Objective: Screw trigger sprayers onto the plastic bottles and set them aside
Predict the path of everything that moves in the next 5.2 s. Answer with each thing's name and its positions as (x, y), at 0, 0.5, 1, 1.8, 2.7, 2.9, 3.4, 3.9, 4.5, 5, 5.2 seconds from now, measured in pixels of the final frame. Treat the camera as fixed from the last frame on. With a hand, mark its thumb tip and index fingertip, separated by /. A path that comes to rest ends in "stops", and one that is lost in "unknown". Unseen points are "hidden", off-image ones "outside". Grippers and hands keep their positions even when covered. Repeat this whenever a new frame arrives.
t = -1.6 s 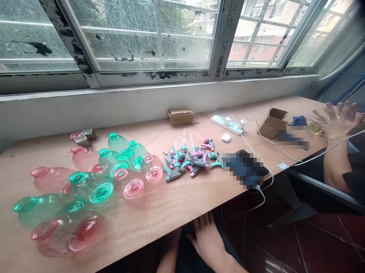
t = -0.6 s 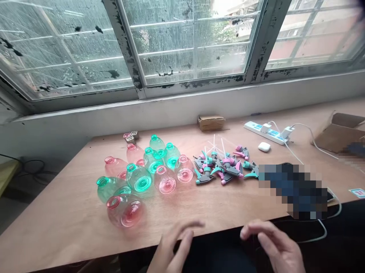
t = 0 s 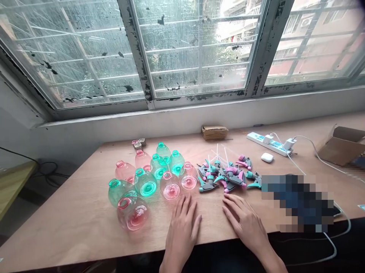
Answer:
translucent pink plastic bottle: (170, 187) (170, 187) (172, 198) (192, 199) (194, 200) stops
pink and grey trigger sprayer: (235, 180) (235, 180) (240, 183) (259, 196) (222, 208) (222, 210) (223, 209) (223, 208) (225, 211) (225, 209) (225, 208)
left hand: (199, 215)/(199, 201) (175, 199)/(154, 192) (179, 200)/(162, 191) (190, 207)/(185, 191) (197, 207)/(180, 186) (195, 207)/(179, 187) (196, 206)/(180, 187) (196, 208)/(179, 187) (192, 205)/(180, 187) (197, 210)/(180, 187) (194, 206)/(181, 188)
right hand: (225, 207)/(221, 199) (229, 203)/(226, 198) (237, 184)/(238, 179) (264, 194)/(256, 196) (212, 203)/(213, 199) (211, 203)/(213, 203) (211, 204)/(212, 205) (211, 203)/(211, 201) (211, 206)/(213, 205) (214, 202)/(214, 202) (213, 202)/(214, 200)

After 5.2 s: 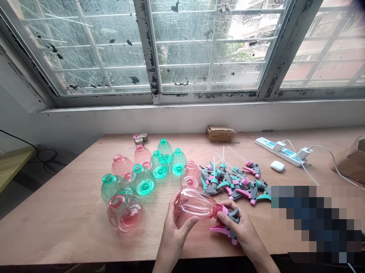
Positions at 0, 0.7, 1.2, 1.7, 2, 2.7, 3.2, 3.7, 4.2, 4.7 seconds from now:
left hand: (194, 213)/(181, 191) (195, 215)/(181, 190) (195, 216)/(181, 195) (196, 217)/(181, 190) (197, 216)/(182, 190) (199, 220)/(182, 190) (197, 217)/(183, 190) (196, 216)/(183, 190) stops

